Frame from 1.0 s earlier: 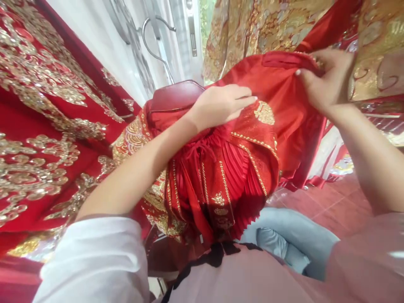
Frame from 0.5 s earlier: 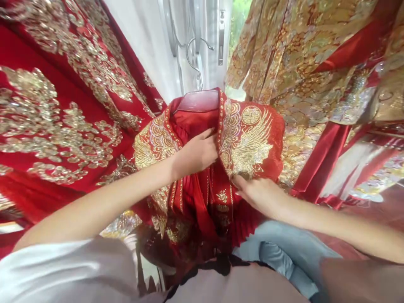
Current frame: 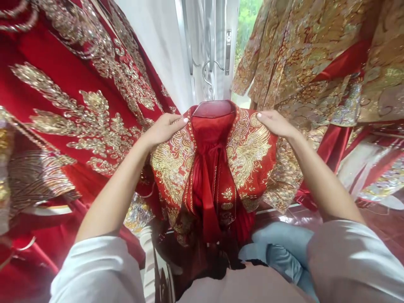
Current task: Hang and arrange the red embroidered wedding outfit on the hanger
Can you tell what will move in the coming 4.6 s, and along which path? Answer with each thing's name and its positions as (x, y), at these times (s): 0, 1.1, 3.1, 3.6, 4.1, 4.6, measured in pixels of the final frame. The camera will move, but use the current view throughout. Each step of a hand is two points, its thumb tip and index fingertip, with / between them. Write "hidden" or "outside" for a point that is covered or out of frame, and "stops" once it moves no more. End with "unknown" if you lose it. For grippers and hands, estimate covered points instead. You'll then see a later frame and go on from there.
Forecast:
left hand: (188, 122)/(186, 132) (183, 118)/(182, 129) (196, 122)/(193, 120) unknown

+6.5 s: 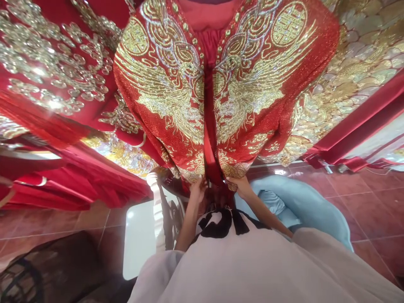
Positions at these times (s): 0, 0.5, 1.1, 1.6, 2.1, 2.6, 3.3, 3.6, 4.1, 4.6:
right hand: (226, 179)/(229, 174) (220, 178)/(224, 171) (221, 176)/(223, 175) (216, 175)/(220, 178) (215, 151)/(215, 153) (214, 51)/(215, 60) unknown

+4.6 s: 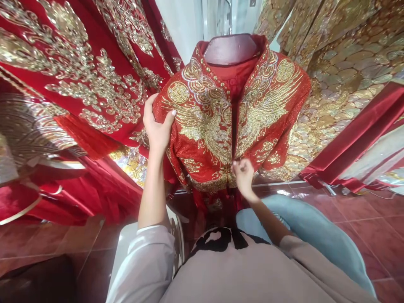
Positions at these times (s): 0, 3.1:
red jacket with gold embroidery: (229, 118) (158, 233)
left hand: (176, 110)/(161, 95) (106, 179)/(116, 174)
right hand: (234, 164)/(241, 170) (225, 131)/(229, 135)

